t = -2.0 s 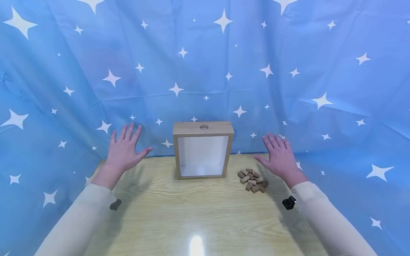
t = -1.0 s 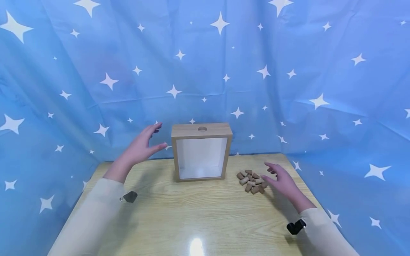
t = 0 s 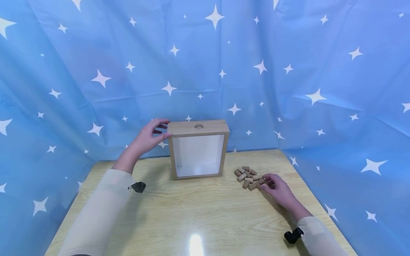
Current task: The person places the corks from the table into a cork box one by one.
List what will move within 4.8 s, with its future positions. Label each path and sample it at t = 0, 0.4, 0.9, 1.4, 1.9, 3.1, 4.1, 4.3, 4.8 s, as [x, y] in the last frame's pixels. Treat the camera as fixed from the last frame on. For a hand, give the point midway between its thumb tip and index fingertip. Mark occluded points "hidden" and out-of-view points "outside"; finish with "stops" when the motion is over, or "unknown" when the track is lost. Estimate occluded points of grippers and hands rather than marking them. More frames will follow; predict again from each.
small brown cork: [262, 181] [262, 179] [262, 178] [263, 178] [263, 173] [256, 151] [243, 125] [237, 121] [221, 116]
right hand: [267, 182] [266, 179] [265, 178] [267, 177] [267, 172] [258, 154] [247, 124] [241, 120] [225, 116]

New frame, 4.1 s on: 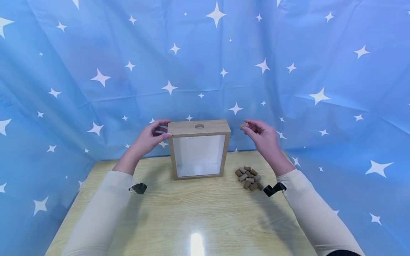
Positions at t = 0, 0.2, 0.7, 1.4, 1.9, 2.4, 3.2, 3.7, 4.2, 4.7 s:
small brown cork: [244, 126] [238, 122] [222, 117] [206, 119] [201, 124] [188, 166] stops
right hand: [248, 124] [243, 120] [226, 115] [210, 117] [203, 123] [202, 123] [216, 124] [240, 142] [257, 168] [259, 182]

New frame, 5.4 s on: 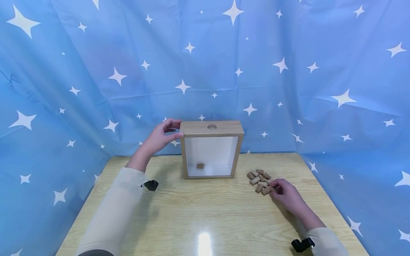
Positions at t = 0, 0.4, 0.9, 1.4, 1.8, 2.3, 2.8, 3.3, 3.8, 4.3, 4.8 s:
small brown cork: [272, 189] [273, 189] [274, 181] [272, 163] [269, 147] [258, 130] [235, 121] [217, 122] [211, 124] [209, 127] [224, 169]
right hand: [276, 191] [276, 191] [279, 182] [277, 163] [273, 147] [263, 129] [242, 121] [224, 119] [218, 122] stops

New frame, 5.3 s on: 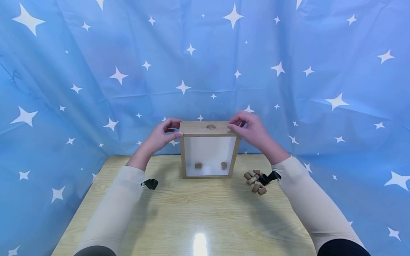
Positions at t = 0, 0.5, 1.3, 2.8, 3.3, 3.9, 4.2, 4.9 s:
small brown cork: [262, 191] [262, 191] [262, 191] [263, 190] [264, 187] [263, 176] [261, 171] [259, 159]
right hand: [233, 126] [253, 137] [263, 173] [267, 192] [268, 189] [267, 176] [264, 171] [261, 159]

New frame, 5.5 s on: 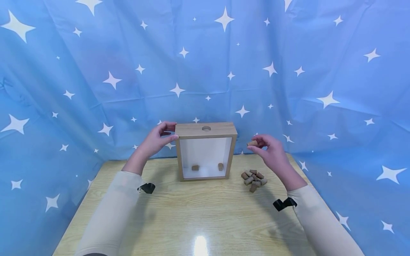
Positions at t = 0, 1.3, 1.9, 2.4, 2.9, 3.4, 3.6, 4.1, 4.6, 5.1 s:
small brown cork: [252, 144] [220, 120] [211, 122] [207, 124] [189, 173] stops
right hand: [255, 144] [226, 119] [217, 121] [212, 124] [212, 124] [214, 125] [219, 124] [241, 129] [255, 154] [258, 181]

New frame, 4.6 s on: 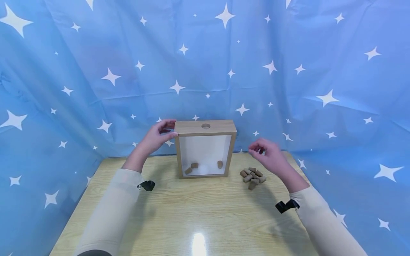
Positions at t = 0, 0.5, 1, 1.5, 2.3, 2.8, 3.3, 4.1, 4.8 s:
small brown cork: [252, 186] [252, 186] [252, 186] [253, 185] [251, 184] [253, 165] [247, 146] [227, 126] [212, 123]
right hand: [254, 152] [257, 179] [258, 187] [257, 186] [255, 184] [255, 164] [250, 145] [229, 126] [216, 122]

